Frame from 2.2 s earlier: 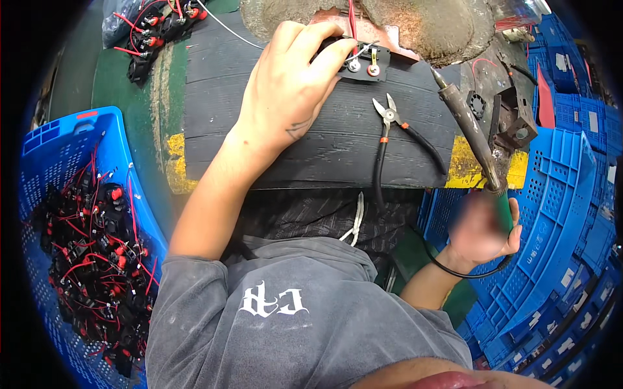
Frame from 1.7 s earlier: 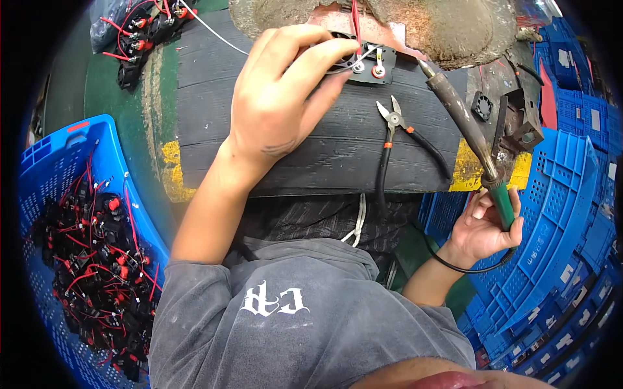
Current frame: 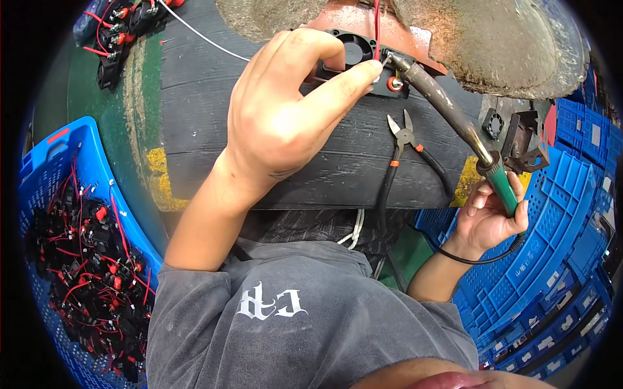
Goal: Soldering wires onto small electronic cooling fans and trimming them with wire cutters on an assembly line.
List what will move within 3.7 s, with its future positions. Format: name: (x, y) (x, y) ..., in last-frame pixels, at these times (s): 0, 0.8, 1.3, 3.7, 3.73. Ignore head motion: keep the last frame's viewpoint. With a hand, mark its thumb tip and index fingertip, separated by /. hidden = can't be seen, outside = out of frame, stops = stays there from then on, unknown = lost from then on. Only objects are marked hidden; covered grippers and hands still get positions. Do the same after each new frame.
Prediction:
silver solder wire: (229, 53) (231, 51) (231, 51) (244, 51) (245, 51)
left hand: (347, 83)/(374, 64) (350, 81)/(376, 62) (351, 81)/(377, 62) (355, 91)/(385, 76) (354, 91)/(384, 75)

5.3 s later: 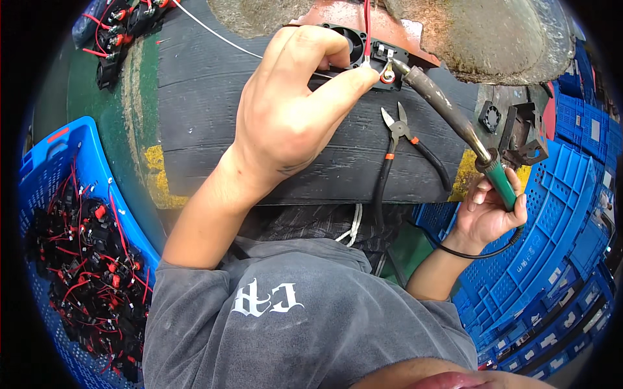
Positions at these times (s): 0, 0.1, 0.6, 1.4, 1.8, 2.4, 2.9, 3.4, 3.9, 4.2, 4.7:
soldering iron with green handle: (462, 126) (464, 127) (464, 123) (464, 123) (465, 123) (467, 125) (473, 124) (476, 140) (504, 202) (498, 212) (496, 210)
silver solder wire: (239, 49) (241, 48) (239, 45) (241, 43) (242, 46) (236, 48) (224, 51) (207, 39) stops
left hand: (355, 82)/(373, 68) (356, 82)/(373, 68) (347, 78)/(377, 65) (353, 71)/(370, 60) (356, 72)/(373, 59) (351, 73)/(370, 61) (341, 72)/(352, 52) (304, 53)/(315, 22) (289, 56)/(290, 13) (285, 56)/(294, 14) (284, 53)/(292, 14)
right hand: (526, 200)/(507, 164) (526, 200)/(508, 165) (527, 196)/(508, 162) (525, 195)/(507, 159) (526, 196)/(507, 159) (527, 197)/(508, 160) (529, 200)/(513, 163) (525, 223)/(514, 187) (510, 265)/(510, 241) (501, 275)/(501, 252) (504, 272)/(502, 247)

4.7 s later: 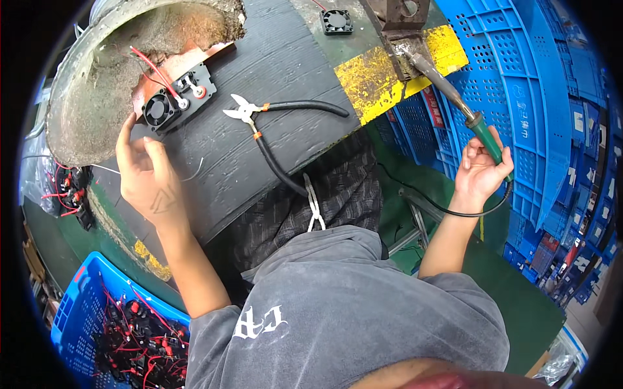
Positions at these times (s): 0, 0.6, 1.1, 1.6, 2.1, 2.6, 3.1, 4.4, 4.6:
soldering iron with green handle: (452, 94) (457, 99) (460, 105) (478, 102) (470, 93) (477, 102) (475, 101) (484, 100) (468, 96)
right hand: (509, 149)/(488, 125) (516, 153)/(494, 127) (523, 160)/(500, 135) (531, 162)/(511, 135) (527, 145)/(505, 121) (534, 152)/(512, 128) (516, 159)/(518, 134) (534, 162)/(527, 141) (520, 154)/(508, 136)

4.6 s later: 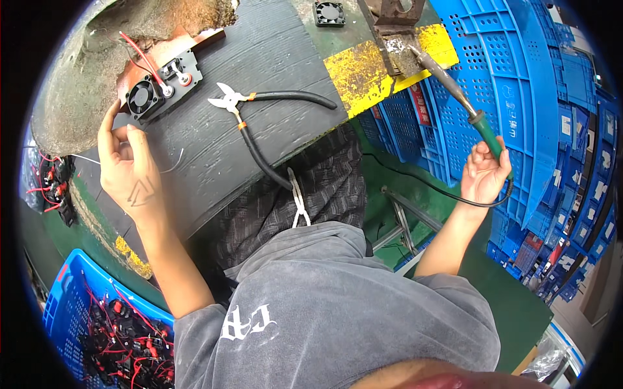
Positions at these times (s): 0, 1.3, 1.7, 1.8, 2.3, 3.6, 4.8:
soldering iron with green handle: (458, 94) (470, 111) (470, 117) (476, 120) (460, 114) (445, 88) (444, 78)
black fan assembly with red wires: (161, 88) (161, 88) (161, 88) (161, 88) (166, 85) (80, 258) (71, 208)
left hand: (132, 127)/(117, 104) (133, 126)/(118, 101) (138, 124)/(119, 100) (142, 123)/(121, 96) (169, 114)/(131, 82) (98, 264)/(73, 265) (84, 220)/(61, 218)
right hand: (508, 152)/(496, 135) (523, 169)/(508, 150) (521, 176)/(507, 158) (522, 179)/(509, 161) (509, 175)/(497, 157) (501, 156)/(488, 138) (507, 148)/(490, 129)

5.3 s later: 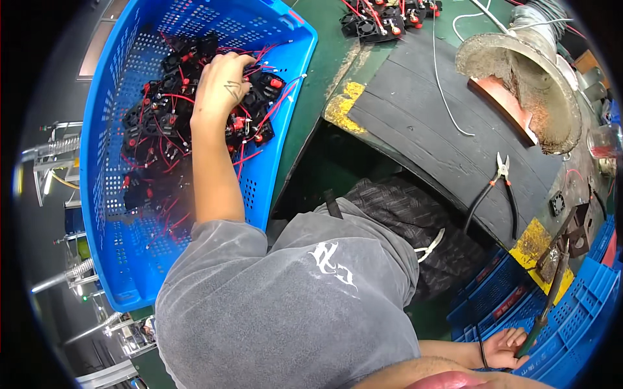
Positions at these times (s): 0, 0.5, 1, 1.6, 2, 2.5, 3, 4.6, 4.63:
soldering iron with green handle: (556, 287) (549, 293) (550, 293) (551, 293) (548, 292) (541, 302) (540, 301) (535, 312) (535, 312)
black fan assembly with red wires: (265, 86) (274, 88) (271, 50) (293, 74) (293, 78) (292, 81) (297, 77) (504, 95) (503, 97)
left hand: (249, 83)/(252, 60) (270, 98)/(283, 73) (268, 49)/(267, 38) (275, 71)/(284, 52) (279, 79)/(290, 62) (296, 76)/(300, 67) (295, 80)/(290, 78) (504, 90)/(513, 102) (505, 93)/(511, 105)
right hand: (527, 357)/(521, 342) (519, 363)/(522, 344) (523, 361)/(517, 347) (524, 362)/(520, 346) (524, 360)/(514, 347) (514, 365)/(520, 346) (514, 364)/(519, 345) (504, 379)/(514, 358) (504, 379)/(515, 357)

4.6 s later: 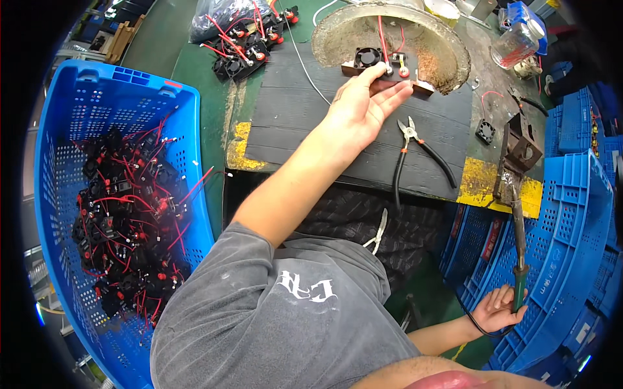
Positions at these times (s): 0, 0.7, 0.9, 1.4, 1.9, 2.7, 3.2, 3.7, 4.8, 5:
soldering iron with green handle: (519, 236) (518, 231) (520, 230) (500, 226) (484, 190) (484, 196) (483, 197) (485, 199) (482, 183) (481, 187)
silver solder wire: (311, 81) (311, 81) (311, 81) (311, 81) (311, 81) (311, 81) (311, 81) (311, 81) (284, 59) (267, 77)
black fan assembly with red wires: (383, 65) (377, 84) (382, 86) stops
left hand: (378, 62)/(391, 69) (363, 84)/(380, 94) (367, 84)/(385, 98) (344, 117)/(353, 105) (336, 118)/(345, 110) (400, 66)/(389, 62) (407, 64)/(403, 57) (378, 76)/(389, 69) (314, 112)/(318, 102) (318, 119)/(315, 111)
right hand: (525, 308)/(523, 285) (527, 301)/(524, 277) (528, 299)/(524, 275) (524, 285)/(515, 263) (519, 265)/(512, 240) (512, 266)/(508, 241) (511, 268)/(507, 242) (513, 271)/(508, 244) (516, 257)/(509, 224) (512, 268)/(508, 237)

